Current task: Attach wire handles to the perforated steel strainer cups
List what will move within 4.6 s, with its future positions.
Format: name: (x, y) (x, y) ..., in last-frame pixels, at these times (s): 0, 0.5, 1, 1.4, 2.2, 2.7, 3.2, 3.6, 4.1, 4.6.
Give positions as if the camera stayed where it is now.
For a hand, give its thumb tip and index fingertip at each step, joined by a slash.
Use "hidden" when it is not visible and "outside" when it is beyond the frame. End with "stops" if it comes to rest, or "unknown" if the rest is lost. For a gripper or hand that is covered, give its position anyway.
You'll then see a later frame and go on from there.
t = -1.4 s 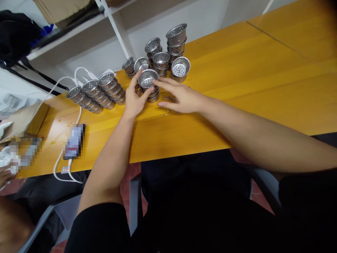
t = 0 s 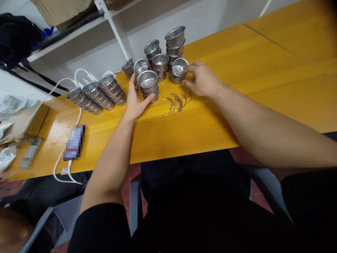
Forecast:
perforated steel strainer cup: (180, 68) (181, 71) (173, 59) (155, 83) (155, 86) (153, 83) (133, 75) (141, 75) (144, 74) (146, 76)
left hand: (153, 100)/(134, 71) (153, 99)/(137, 72) (155, 99)/(136, 67) (161, 104)/(153, 71) (160, 102)/(156, 73) (160, 101)/(149, 70) (139, 88)/(124, 64) (146, 88)/(132, 68) (149, 87)/(138, 64) (148, 86)/(142, 70)
right hand: (180, 82)/(181, 76) (173, 81)/(178, 81) (169, 74)/(166, 76) (158, 104)/(154, 99) (160, 100)/(164, 94) (166, 93)/(165, 88) (166, 100)/(170, 93) (162, 100)/(160, 86) (156, 105)/(150, 75) (156, 105)/(148, 74)

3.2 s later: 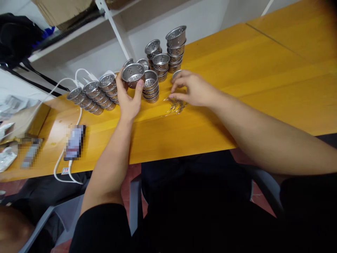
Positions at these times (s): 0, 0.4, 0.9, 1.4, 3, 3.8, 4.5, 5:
perforated steel strainer cup: (133, 75) (141, 75) (145, 74) (146, 76) hidden (137, 76) (126, 77) (122, 78)
stack of steel strainer cups: (151, 91) (151, 91) (151, 91) (151, 91) hidden (141, 86) (131, 88) (128, 89)
left hand: (140, 88)/(124, 64) (147, 88)/(133, 68) (150, 87)/(139, 64) (148, 87)/(142, 70) unknown
right hand: (166, 100)/(171, 93) (162, 101)/(161, 86) (157, 106)/(150, 75) (156, 105)/(149, 74) (159, 105)/(153, 70) (161, 98)/(158, 79) (162, 95)/(160, 78) (163, 95)/(161, 78)

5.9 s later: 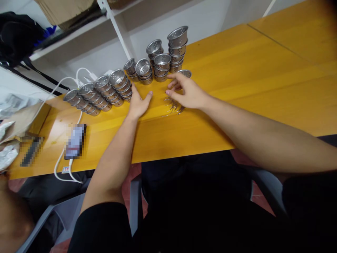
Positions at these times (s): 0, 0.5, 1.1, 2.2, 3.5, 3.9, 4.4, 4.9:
perforated steel strainer cup: (184, 74) (182, 78) (166, 86) (161, 92) (159, 96) (151, 94) stops
left hand: (151, 92)/(136, 80) (154, 95)/(144, 84) (158, 99)/(146, 83) (171, 104)/(164, 83) (162, 107)/(161, 90) (158, 102)/(147, 85) stops
right hand: (163, 95)/(163, 78) (180, 80)/(189, 60) (170, 97)/(170, 85) (159, 101)/(162, 100) (164, 104)/(168, 101) (171, 102)/(174, 99) (166, 88)/(168, 73) (156, 77)/(162, 69)

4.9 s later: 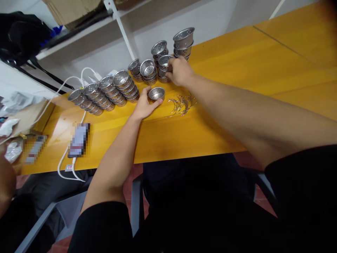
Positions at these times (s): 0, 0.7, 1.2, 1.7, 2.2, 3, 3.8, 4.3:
perforated steel strainer cup: (156, 95) hidden hidden hidden hidden hidden (167, 99) (167, 98)
perforated steel strainer cup: (166, 63) (157, 84) (159, 91) (159, 92) (158, 91) (157, 87) (163, 86) (167, 89)
perforated steel strainer cup: hidden (152, 94) (150, 97) (150, 97) (149, 97) (147, 96) (145, 93) (147, 92)
left hand: (162, 101)/(151, 87) (165, 98)/(154, 74) (165, 104)/(157, 82) (168, 106)/(161, 82) (166, 105)/(157, 83) (159, 102)/(154, 81) (148, 91)/(145, 80) (155, 96)/(148, 83)
right hand: (160, 77)/(166, 70) (159, 101)/(158, 94) (163, 106)/(161, 98) (163, 104)/(166, 96) (169, 104)/(169, 98) (164, 100)/(159, 90) (164, 96)/(167, 91) (166, 100)/(169, 93)

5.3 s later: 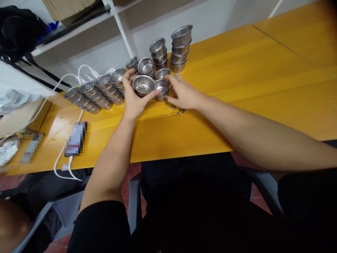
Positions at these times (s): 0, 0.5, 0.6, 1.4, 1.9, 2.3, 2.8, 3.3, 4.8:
perforated steel strainer cup: (162, 88) hidden hidden hidden (156, 94) (156, 94) (156, 94) (156, 94) hidden
perforated steel strainer cup: (143, 86) (154, 91) (154, 90) (154, 91) (152, 87) (153, 88) (153, 85) (154, 82) (154, 82)
perforated steel strainer cup: (163, 74) (163, 74) (163, 74) (163, 74) (163, 74) (163, 74) (163, 74) (164, 76) (154, 82)
left hand: (157, 96)/(136, 70) (164, 108)/(156, 80) (164, 108)/(156, 80) (162, 108)/(155, 82) (155, 98)/(145, 78) (156, 99)/(150, 80) (156, 97)/(145, 76) (154, 97)/(144, 79) (162, 97)/(154, 72)
right hand: (163, 102)/(158, 79) (160, 101)/(155, 97) (159, 102)/(158, 99) (162, 100)/(163, 94) (170, 101)/(174, 97) (162, 98)/(155, 90) (168, 87)/(164, 78) (161, 85)/(167, 79) (156, 94)/(154, 83)

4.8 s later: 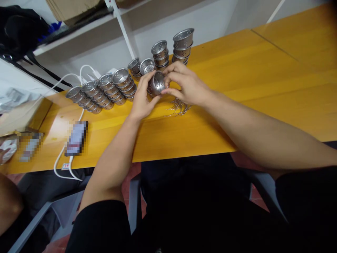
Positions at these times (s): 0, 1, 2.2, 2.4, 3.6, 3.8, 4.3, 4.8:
perforated steel strainer cup: (157, 83) (148, 77) (152, 82) (152, 81) hidden hidden hidden hidden
perforated steel strainer cup: (183, 38) (183, 38) (183, 38) (183, 38) (159, 76) (158, 82) (159, 83) (161, 84)
left hand: (163, 98)/(156, 73) (151, 88)/(142, 71) (155, 93)/(150, 79) (155, 93)/(150, 79) (166, 96)/(151, 64) (164, 97)/(157, 70) (164, 99)/(157, 70) (163, 102)/(158, 68)
right hand: (158, 95)/(156, 84) (162, 93)/(157, 78) (160, 96)/(152, 79) (166, 84)/(161, 63) (162, 87)/(166, 86) (160, 97)/(160, 92) (167, 96)/(162, 83) (168, 96)/(166, 91)

